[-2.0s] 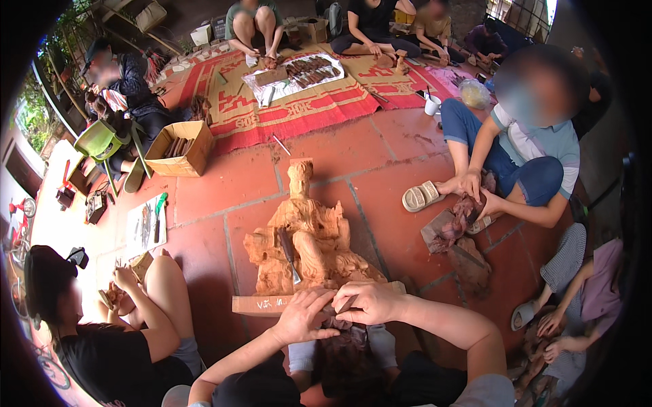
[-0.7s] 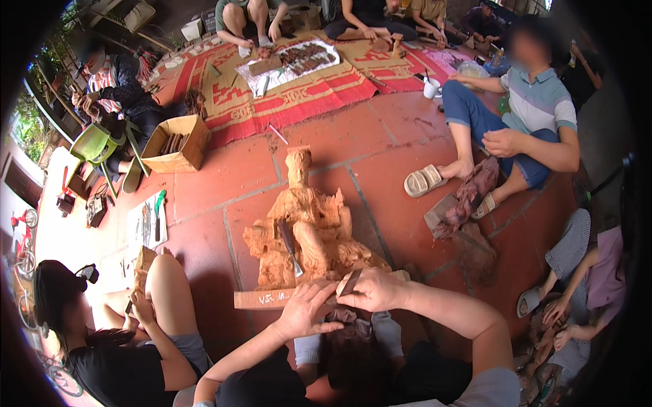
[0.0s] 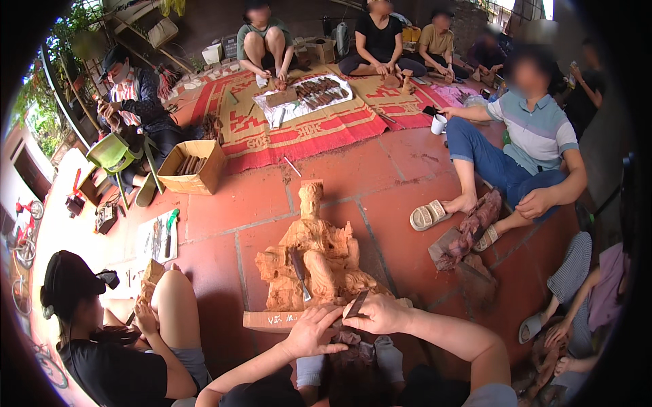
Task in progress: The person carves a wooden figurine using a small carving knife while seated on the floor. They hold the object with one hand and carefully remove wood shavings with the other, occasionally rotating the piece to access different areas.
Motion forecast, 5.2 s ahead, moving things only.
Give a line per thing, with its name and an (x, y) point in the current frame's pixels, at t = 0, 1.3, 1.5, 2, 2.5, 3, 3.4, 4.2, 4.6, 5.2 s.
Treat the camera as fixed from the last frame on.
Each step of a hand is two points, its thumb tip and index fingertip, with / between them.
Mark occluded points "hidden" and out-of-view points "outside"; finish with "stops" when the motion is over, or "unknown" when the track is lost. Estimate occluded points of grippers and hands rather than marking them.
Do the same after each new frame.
flat metal carving knife: (357, 305) (349, 317) (348, 319) (371, 299) (395, 275) (383, 325) (373, 315) (393, 340) (400, 306) (382, 345)
right hand: (345, 329)/(341, 321) (340, 335)/(338, 327) (343, 334)/(338, 325) (341, 335)/(342, 328) (372, 295)/(373, 295) (359, 332)/(361, 326) (359, 325)/(362, 320) (373, 348)/(380, 347) (383, 311)/(393, 309) (371, 348)/(383, 346)

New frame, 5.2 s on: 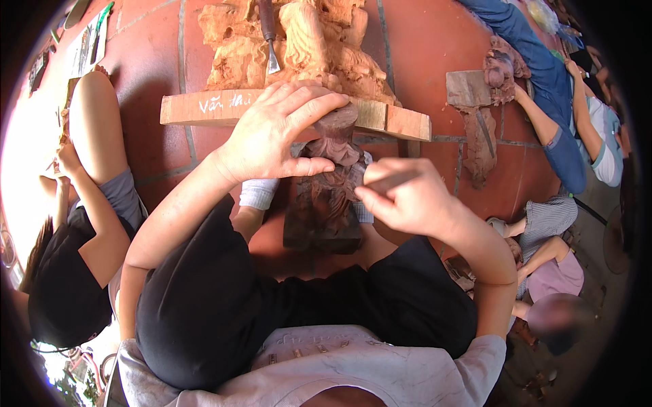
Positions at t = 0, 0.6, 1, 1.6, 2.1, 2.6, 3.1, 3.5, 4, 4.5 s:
flat metal carving knife: (387, 183) (390, 189) (404, 166) (399, 194) (439, 152) (412, 186) (419, 142) (441, 135) (388, 168) (384, 201)
right hand: (368, 183)/(388, 186) (361, 189)/(380, 191) (369, 186)/(384, 185) (366, 195)/(382, 194) (390, 166)/(403, 170) (373, 192)/(386, 191) (377, 168)/(389, 162) (384, 160)/(398, 162) (368, 181)/(376, 181) (354, 198)/(362, 196)

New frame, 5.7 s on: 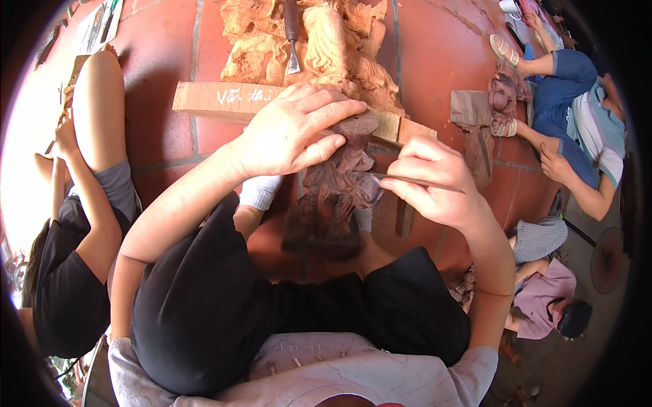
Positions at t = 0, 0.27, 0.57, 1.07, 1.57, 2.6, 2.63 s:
flat metal carving knife: (418, 182) (400, 194) (410, 205) (453, 170) (439, 224) (435, 225) (426, 229)
left hand: (340, 143)/(358, 104) (340, 143)/(359, 105) (340, 144)/(360, 105) (342, 155)/(358, 105) (348, 154)/(358, 100) (355, 150)/(356, 96) (356, 150)/(356, 97)
right hand: (390, 184)/(401, 182) (383, 196)/(391, 189) (391, 200)/(404, 201) (426, 172)/(431, 177) (407, 211)/(424, 213) (406, 225)/(412, 219) (403, 223)/(407, 217)

